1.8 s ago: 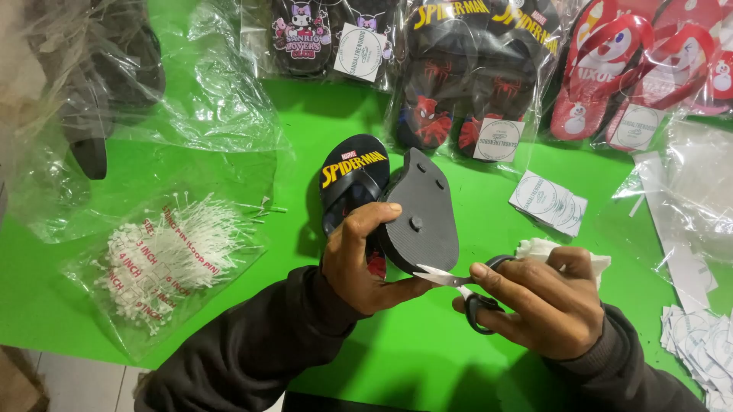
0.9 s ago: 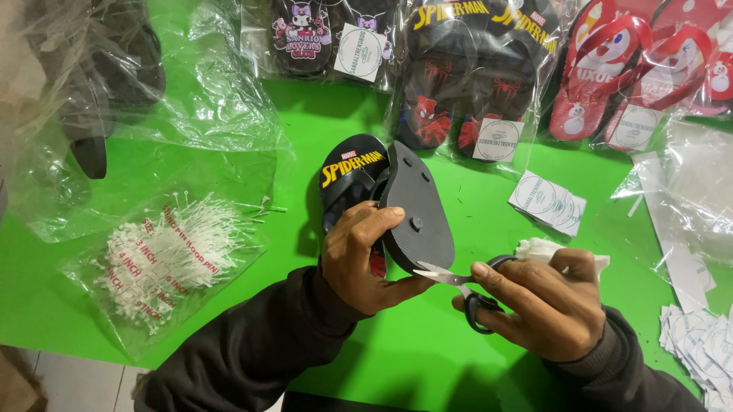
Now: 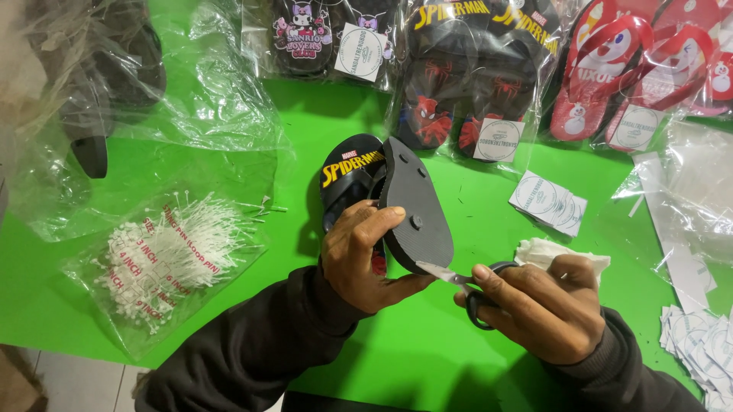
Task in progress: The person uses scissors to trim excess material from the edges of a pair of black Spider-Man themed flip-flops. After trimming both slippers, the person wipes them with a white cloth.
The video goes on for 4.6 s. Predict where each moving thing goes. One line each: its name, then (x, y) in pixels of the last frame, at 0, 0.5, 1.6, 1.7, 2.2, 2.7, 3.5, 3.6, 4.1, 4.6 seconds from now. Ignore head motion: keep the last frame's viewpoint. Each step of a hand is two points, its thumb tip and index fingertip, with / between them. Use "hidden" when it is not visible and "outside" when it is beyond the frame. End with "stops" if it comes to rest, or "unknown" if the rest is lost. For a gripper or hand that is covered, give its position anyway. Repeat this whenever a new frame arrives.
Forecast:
black Spider-Man flip-flop: (411, 206) (408, 203) (393, 195) (394, 195) (391, 192) (387, 189) (386, 188) (384, 188) stops
black-handled scissors: (462, 280) (461, 280) (463, 275) (463, 274) (462, 272) (467, 268) (470, 265) stops
black Spider-Man flip-flop: (352, 198) (352, 198) (340, 195) (341, 195) (337, 196) (333, 196) (327, 199) stops
left hand: (441, 271)/(397, 218) (437, 266)/(401, 217) (433, 256)/(403, 210) (433, 258)/(404, 210) (432, 255)/(407, 207) (430, 242)/(408, 200) (435, 233)/(416, 199) stops

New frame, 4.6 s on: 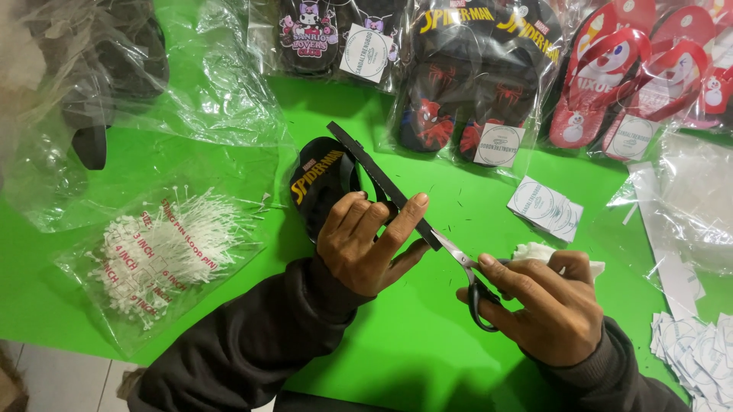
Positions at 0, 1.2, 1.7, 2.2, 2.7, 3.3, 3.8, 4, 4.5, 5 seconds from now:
black Spider-Man flip-flop: (384, 185) (384, 183) (384, 183) (385, 182) (400, 193) (415, 214) (401, 206) stops
black-handled scissors: (467, 263) (468, 260) (470, 259) (477, 253) (479, 254) (498, 280) (498, 265) (486, 266) (482, 270) (482, 271)
left hand: (433, 237)/(421, 199) (429, 235)/(429, 201) (429, 235)/(428, 199) (428, 235)/(407, 206) (445, 259)/(442, 240) (386, 198)/(388, 158) (351, 198)/(359, 184) (349, 197)/(361, 188) (344, 199)/(357, 190) (343, 198)/(358, 190)
right hand: (461, 293)/(481, 264) (464, 297)/(483, 263) (468, 297)/(485, 263) (471, 293)/(488, 257) (459, 266)/(484, 240) (496, 274)/(506, 264) (502, 287)/(516, 258) (498, 278)/(504, 259) (487, 282)/(496, 261) (488, 281)/(495, 263)

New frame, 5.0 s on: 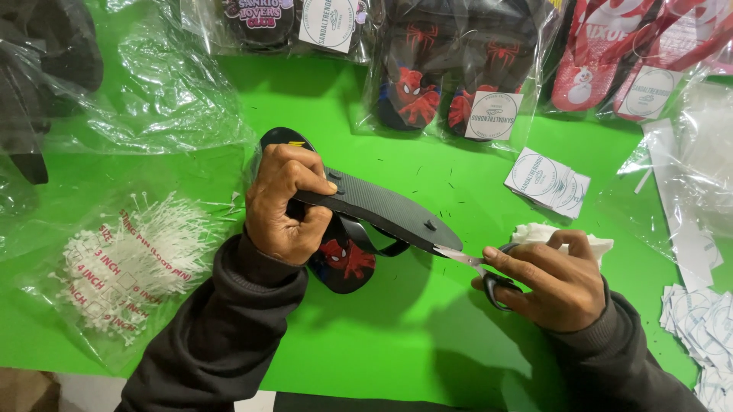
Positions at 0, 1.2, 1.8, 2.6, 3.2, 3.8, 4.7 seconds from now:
black-handled scissors: (476, 263) (478, 258) (472, 256) (471, 254) (464, 252) stops
right hand: (484, 273)/(490, 255) (499, 287)/(495, 253) (484, 273)/(484, 251) (488, 264)/(485, 251) (483, 265)/(477, 249) (480, 266)/(476, 247) (477, 269)/(472, 249)

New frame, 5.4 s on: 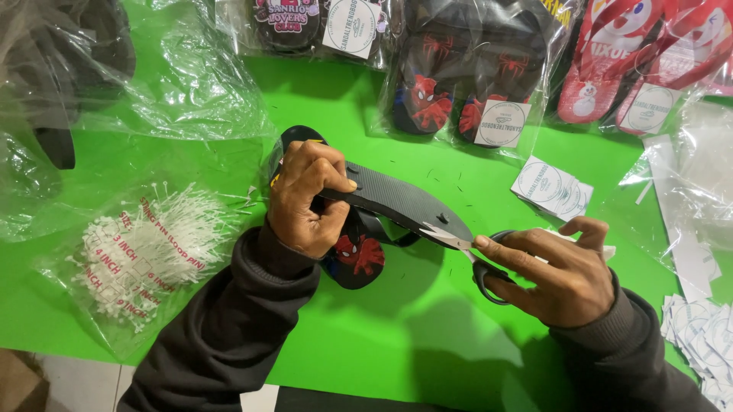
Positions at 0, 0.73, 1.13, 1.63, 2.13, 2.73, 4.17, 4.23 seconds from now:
black-handled scissors: (466, 246) (459, 244) (458, 243) (460, 243) (457, 240) (454, 239) (450, 234) (450, 234)
right hand: (481, 268)/(477, 244) (475, 266)/(471, 242) (477, 262)/(469, 241) (476, 260)/(469, 240) (473, 263)/(468, 238) (471, 263)/(463, 238) (469, 257)/(460, 233) (467, 257)/(459, 232)

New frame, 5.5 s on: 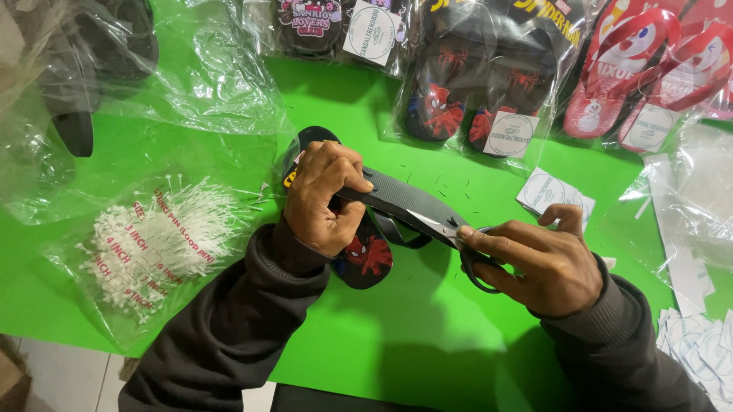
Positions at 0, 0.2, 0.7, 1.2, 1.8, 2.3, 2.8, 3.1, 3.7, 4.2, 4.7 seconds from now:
black-handled scissors: (452, 235) (451, 233) (451, 234) (448, 232) (446, 231) (443, 229) (440, 228) stops
right hand: (470, 258)/(463, 234) (468, 260)/(460, 232) (467, 259)/(461, 233) (468, 257)/(460, 231) (465, 253)/(459, 231) (461, 252)/(454, 227) (457, 251)/(451, 225) (461, 251)/(454, 226) (456, 247)/(449, 224) stops

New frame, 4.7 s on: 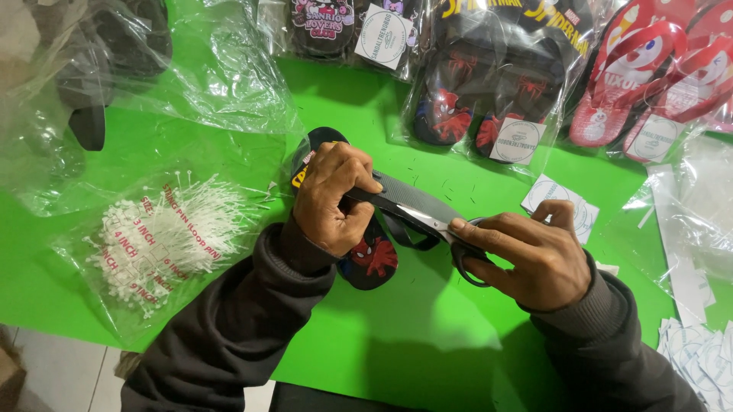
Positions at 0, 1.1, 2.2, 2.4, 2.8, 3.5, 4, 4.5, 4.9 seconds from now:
left hand: (355, 202)/(369, 192) (351, 185)/(366, 191) stops

